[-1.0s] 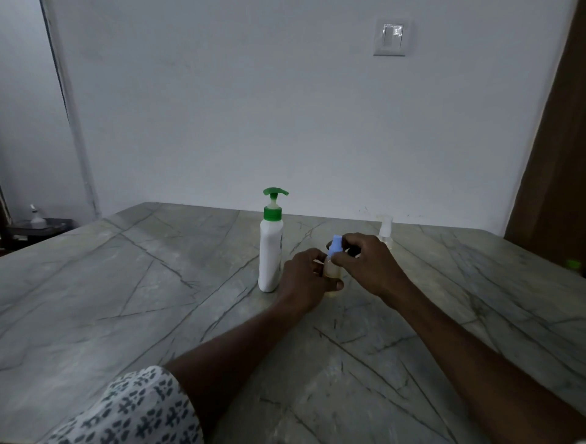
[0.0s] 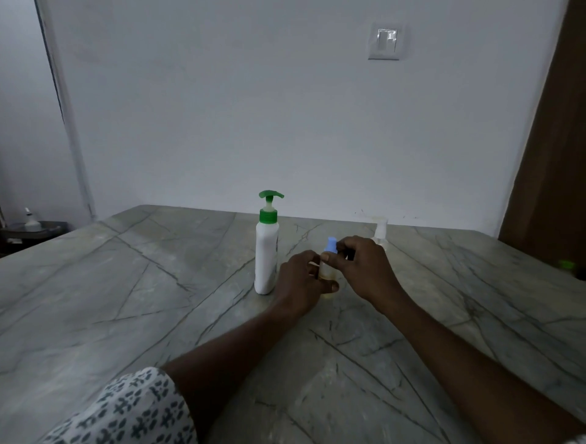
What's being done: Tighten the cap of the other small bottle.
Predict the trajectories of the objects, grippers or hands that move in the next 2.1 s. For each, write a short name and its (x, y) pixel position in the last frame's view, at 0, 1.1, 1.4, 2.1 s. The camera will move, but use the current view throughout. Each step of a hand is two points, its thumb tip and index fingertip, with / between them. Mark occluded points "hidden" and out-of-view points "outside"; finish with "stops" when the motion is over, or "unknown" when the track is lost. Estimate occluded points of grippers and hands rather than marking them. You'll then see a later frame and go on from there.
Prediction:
small yellow bottle with blue cap: (329, 268) (327, 245) stops
left hand: (339, 283)/(324, 266) (310, 277)/(317, 268) (311, 273)/(316, 267) (289, 253)/(241, 240)
right hand: (322, 251)/(334, 257) (322, 234)/(334, 242) (318, 240)/(332, 246) (334, 262)/(346, 252)

